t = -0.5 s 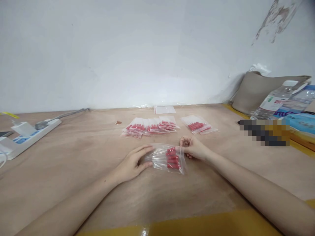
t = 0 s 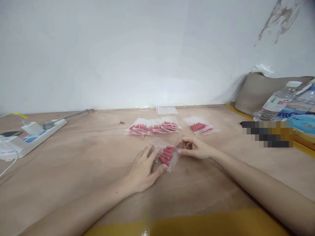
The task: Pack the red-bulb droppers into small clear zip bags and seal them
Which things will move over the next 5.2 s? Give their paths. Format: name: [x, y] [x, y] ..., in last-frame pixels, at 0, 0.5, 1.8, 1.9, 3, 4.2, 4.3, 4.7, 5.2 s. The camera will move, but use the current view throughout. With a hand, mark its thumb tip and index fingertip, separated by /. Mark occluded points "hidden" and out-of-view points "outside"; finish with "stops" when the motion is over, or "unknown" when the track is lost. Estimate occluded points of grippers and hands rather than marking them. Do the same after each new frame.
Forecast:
clear zip bag of red-bulb droppers: [165, 154] [162, 147] [167, 147] [166, 147] [163, 148] hidden hidden [107, 140] [107, 140]
clear zip bag of red-bulb droppers: [170, 123] [170, 123] [170, 123] [170, 123] [170, 123] [170, 123] [171, 123] [177, 125] [163, 143]
left hand: [163, 166]/[161, 148] [153, 153]/[156, 143] [155, 156]/[154, 157] stops
right hand: [178, 152]/[177, 148] [175, 155]/[168, 152] [180, 153]/[180, 155] [180, 152]/[180, 155] [174, 151]/[175, 153] [182, 128]/[179, 125] [181, 128]/[178, 126] [183, 124]/[181, 124] [175, 152]/[174, 153]

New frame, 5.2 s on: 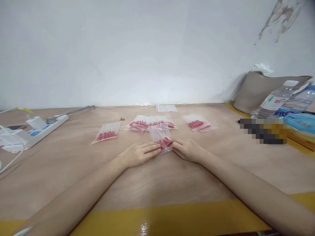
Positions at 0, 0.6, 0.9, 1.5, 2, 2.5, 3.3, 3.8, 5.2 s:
clear zip bag of red-bulb droppers: [161, 138] [162, 142] [162, 135] [163, 135] [164, 139] [165, 137] [164, 137] [162, 138] [112, 130]
clear zip bag of red-bulb droppers: hidden hidden hidden hidden hidden hidden [168, 122] [168, 122] [174, 126]
left hand: [153, 154]/[161, 151] [155, 163]/[160, 154] [157, 149]/[158, 147] [152, 145]/[156, 143] [156, 151]/[158, 151] [158, 147]/[159, 148] [154, 147]/[156, 149] [151, 137]/[157, 131] [154, 130]/[158, 123]
right hand: [173, 147]/[172, 149] [172, 151]/[171, 151] [167, 143]/[168, 143] [173, 142]/[170, 143] [177, 148]/[175, 148] [165, 147]/[163, 147] [176, 143]/[174, 143] [175, 145]/[175, 146] [182, 130]/[182, 131]

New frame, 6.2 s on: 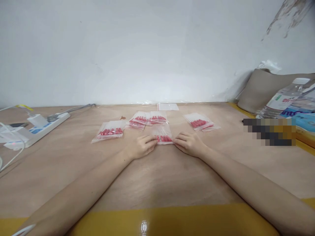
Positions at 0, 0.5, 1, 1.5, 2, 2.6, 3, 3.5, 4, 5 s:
clear zip bag of red-bulb droppers: [163, 135] [163, 134] [163, 133] [162, 133] [162, 134] [144, 131] [113, 127] [120, 129] [113, 127] [113, 127]
clear zip bag of red-bulb droppers: [198, 121] [198, 121] [198, 121] [198, 121] [198, 121] [198, 121] [194, 123] [172, 130] [165, 135] [170, 133]
left hand: [155, 144]/[159, 143] [154, 144]/[154, 144] [155, 144]/[156, 144] [154, 145]/[154, 145] [153, 143]/[154, 142] [144, 129]/[142, 126] [116, 125]/[111, 120] [121, 128]/[117, 122] [134, 124]/[133, 122] [160, 143]/[162, 142]
right hand: [176, 143]/[174, 143] [174, 142]/[176, 143] [160, 142]/[161, 144] [160, 142]/[162, 145] [177, 140]/[177, 142] [184, 130]/[185, 125] [184, 132]/[187, 126] [168, 148]/[165, 133] [179, 145]/[168, 137] [181, 139]/[180, 140]

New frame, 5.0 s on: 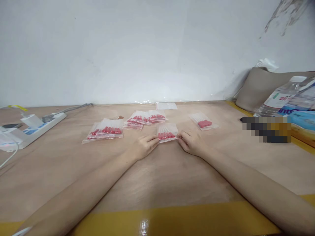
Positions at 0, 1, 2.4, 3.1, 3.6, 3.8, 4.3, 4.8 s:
clear zip bag of red-bulb droppers: [168, 133] [168, 135] [148, 136] [115, 127] stops
clear zip bag of red-bulb droppers: [203, 122] [203, 122] [202, 120] [181, 131] [165, 134] stops
left hand: [158, 143]/[161, 142] [163, 147]/[163, 148] [148, 132]/[148, 126] [113, 125]/[111, 120] [162, 151]/[165, 142] [158, 148]/[163, 145] [155, 144]/[158, 144] [157, 145]/[158, 146]
right hand: [179, 138]/[178, 140] [170, 144]/[170, 147] [188, 131]/[189, 129] [182, 136]/[179, 134] [174, 147]/[170, 137] [177, 144]/[173, 142] [178, 139]/[176, 141] [172, 142]/[172, 143]

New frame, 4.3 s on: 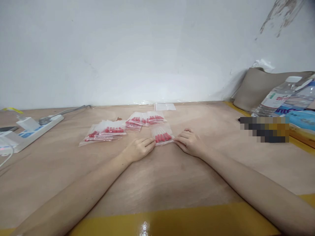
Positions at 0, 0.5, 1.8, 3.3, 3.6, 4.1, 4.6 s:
clear zip bag of red-bulb droppers: [162, 135] [162, 136] [162, 135] [195, 122] stops
clear zip bag of red-bulb droppers: [156, 117] [156, 117] [156, 117] [152, 119] [168, 131] stops
left hand: [154, 145]/[156, 145] [155, 147]/[156, 147] [153, 145]/[155, 146] [148, 123]/[149, 122] [163, 134]/[166, 132] [161, 138]/[162, 139] [162, 137]/[160, 140]
right hand: [176, 141]/[174, 142] [170, 143]/[171, 144] [176, 138]/[179, 141] [186, 133]/[185, 127] [178, 137]/[174, 132] [178, 136]/[175, 137] [177, 136]/[176, 137]

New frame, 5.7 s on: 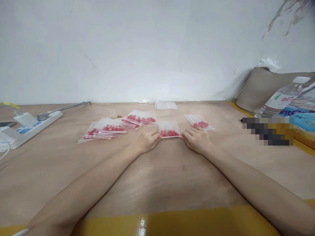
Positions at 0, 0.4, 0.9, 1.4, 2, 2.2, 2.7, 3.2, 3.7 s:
clear zip bag of red-bulb droppers: [169, 130] [172, 127] [193, 121] [194, 121] stops
clear zip bag of red-bulb droppers: [148, 118] [148, 118] [148, 118] [157, 123] [164, 126] stops
left hand: [163, 136]/[158, 140] [165, 136]/[164, 127] [152, 128]/[153, 125] [155, 131]/[161, 126] [157, 136]/[161, 135] [155, 133]/[159, 131] [152, 132]/[155, 133] [154, 134]/[153, 137] [156, 135]/[157, 135]
right hand: [182, 134]/[186, 137] [180, 131]/[177, 132] [204, 122]/[199, 123] [192, 126]/[189, 123] [178, 135]/[173, 135] [180, 134]/[171, 131] [173, 141]/[168, 133] [169, 138]/[168, 137] [160, 133]/[160, 136]

